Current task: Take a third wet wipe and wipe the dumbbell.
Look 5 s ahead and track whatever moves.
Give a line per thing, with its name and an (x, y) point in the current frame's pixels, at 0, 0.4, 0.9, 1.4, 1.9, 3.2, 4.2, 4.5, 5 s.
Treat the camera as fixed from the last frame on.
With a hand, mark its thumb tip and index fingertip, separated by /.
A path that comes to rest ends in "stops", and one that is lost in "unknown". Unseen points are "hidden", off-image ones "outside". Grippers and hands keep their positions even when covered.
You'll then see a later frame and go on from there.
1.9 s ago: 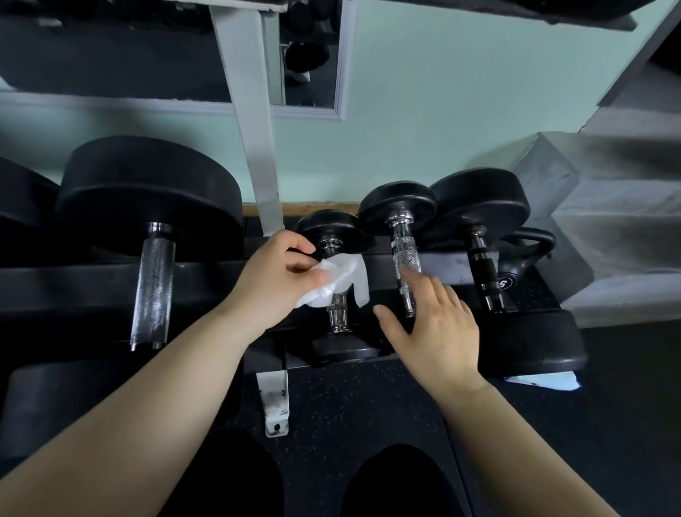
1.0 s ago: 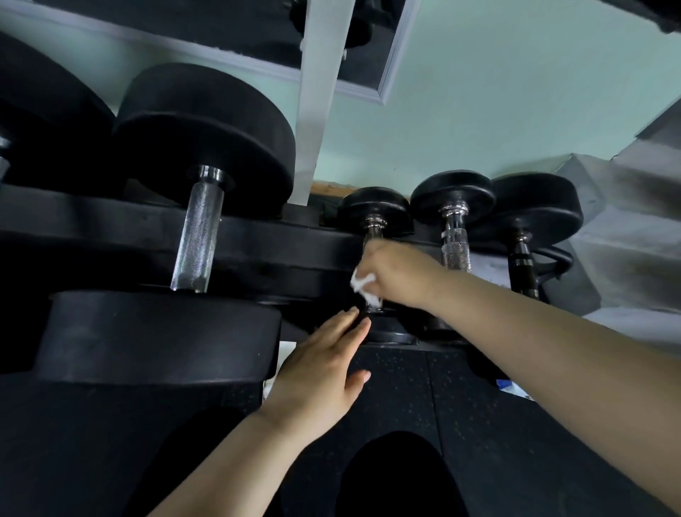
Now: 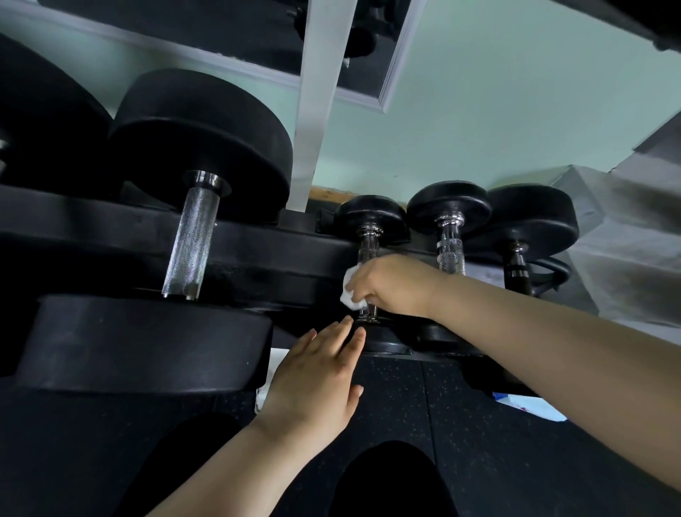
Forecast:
white wet wipe: (352, 289) (359, 287) (358, 289) (366, 270) (222, 223) (164, 267) (219, 220) (219, 263) (218, 218)
left hand: (353, 443)/(351, 366) (375, 374)/(370, 302) (351, 430)/(355, 357) (300, 328)/(324, 308) (170, 303)/(194, 291) (160, 301)/(189, 288) stops
right hand: (367, 295)/(361, 301) (370, 288)/(360, 285) (367, 281)/(359, 275) (366, 259)/(363, 254) (237, 213)/(213, 205) (184, 265)/(171, 266) (210, 204)/(222, 209) (199, 243)/(218, 238) (210, 211)/(211, 211)

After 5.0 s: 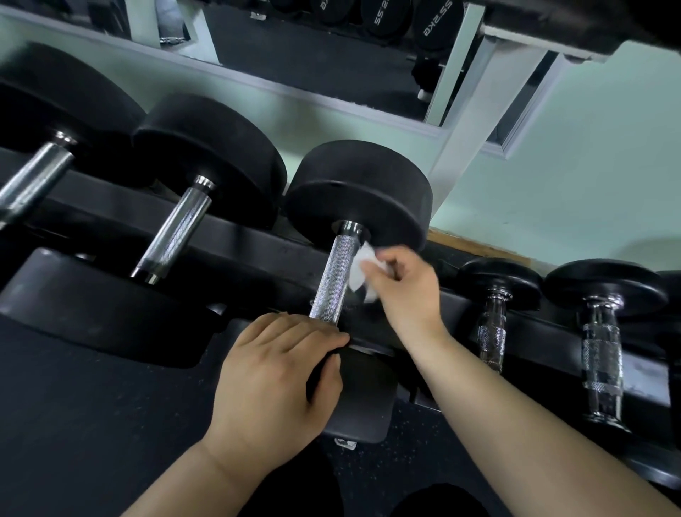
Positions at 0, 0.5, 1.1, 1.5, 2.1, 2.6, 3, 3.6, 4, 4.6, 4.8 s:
white wet wipe: (365, 269) (337, 240) (314, 283) (347, 295) (282, 284) (318, 262) (303, 294) (325, 263) (307, 285) (346, 254) (346, 267)
left hand: (333, 348)/(345, 340) (333, 346)/(344, 339) (333, 350)/(345, 339) (354, 342)/(350, 288) (283, 267)/(282, 263) (327, 259)/(332, 251) (320, 284)/(315, 280) (334, 242)/(331, 247) (327, 263)/(325, 271) (352, 286)/(353, 270) (339, 299)/(342, 289)
right hand: (359, 261)/(362, 262) (343, 252)/(337, 254) (314, 307)/(315, 312) (343, 291)/(332, 284) (350, 335)/(330, 332) (362, 330)/(337, 341) (364, 331)/(339, 344) (359, 335)/(340, 345) stops

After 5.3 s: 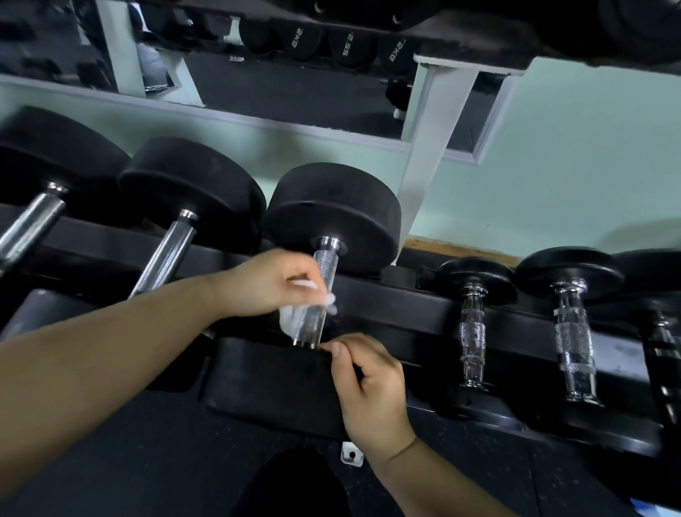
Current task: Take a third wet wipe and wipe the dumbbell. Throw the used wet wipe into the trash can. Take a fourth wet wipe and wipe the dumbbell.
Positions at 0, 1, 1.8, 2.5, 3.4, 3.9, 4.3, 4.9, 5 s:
white wet wipe: (303, 309) hidden hidden hidden hidden outside hidden hidden hidden

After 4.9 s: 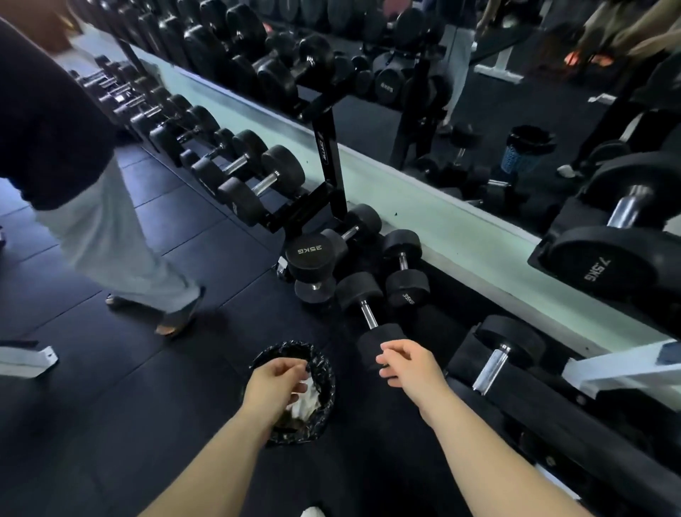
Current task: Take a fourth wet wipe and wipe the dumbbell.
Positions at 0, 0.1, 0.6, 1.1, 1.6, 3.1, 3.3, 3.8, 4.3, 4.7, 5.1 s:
left hand: (299, 368)/(310, 366) (317, 364)/(329, 363) (531, 390)/(555, 399) outside unknown
right hand: (385, 351)/(377, 347) (404, 352)/(397, 348) outside/(674, 443) outside unknown

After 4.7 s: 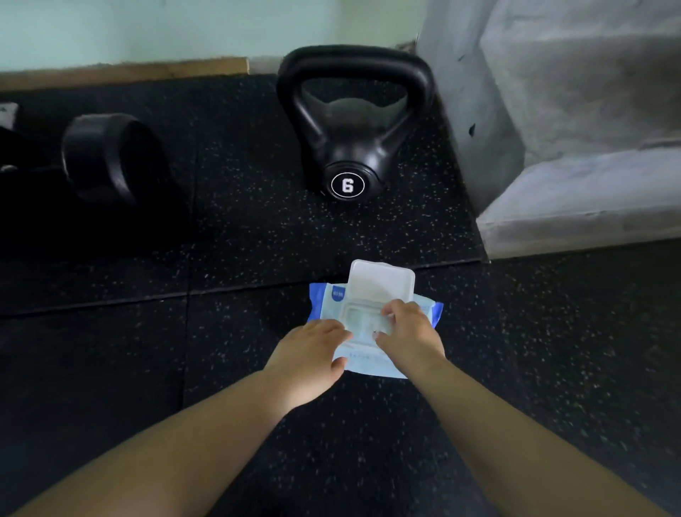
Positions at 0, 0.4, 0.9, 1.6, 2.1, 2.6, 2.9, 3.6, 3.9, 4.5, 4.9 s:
blue wet wipe pack: (372, 329) (371, 326) (368, 326) (369, 332) (367, 328) (367, 334) (366, 335) (363, 349) (375, 355) (381, 371) (390, 373)
white wet wipe: hidden hidden hidden hidden hidden hidden hidden hidden hidden (385, 320) (524, 258)
left hand: (349, 342)/(357, 315) (357, 315)/(351, 310) (345, 310)/(347, 316) (342, 314)/(346, 320) (343, 313)/(345, 318) (343, 320)/(344, 327) (343, 318)/(344, 327) (345, 331)/(347, 340) (351, 331)/(353, 336) (347, 333)/(350, 342) (349, 330)/(349, 334)
right hand: (374, 325)/(379, 307) (359, 321)/(362, 319) (380, 317)/(369, 309) (375, 319)/(374, 315) (382, 319)/(373, 308) (380, 323)/(379, 325) (370, 324)/(367, 314) (375, 335)/(380, 338) (391, 335)/(395, 336) (400, 299)/(400, 307) (547, 218)/(512, 219)

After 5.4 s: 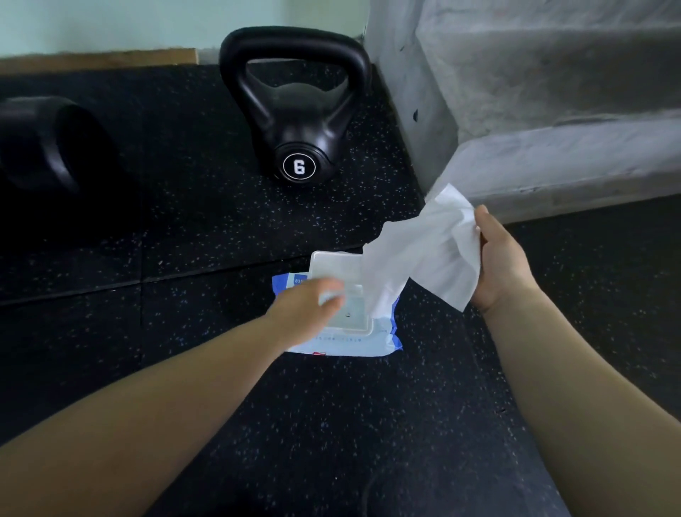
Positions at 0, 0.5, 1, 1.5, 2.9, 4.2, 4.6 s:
white wet wipe: (388, 261) (294, 317) (297, 264) (217, 270) hidden hidden hidden
white wet wipe: (447, 245) (358, 268) (391, 250) (349, 315) hidden hidden hidden
left hand: (343, 291)/(345, 277) (319, 253)/(318, 256) (286, 240)/(296, 242) (216, 222)/(227, 219) unknown
right hand: (466, 207)/(437, 214) (364, 244)/(362, 234) (405, 243)/(401, 235) (327, 292)/(331, 290) unknown

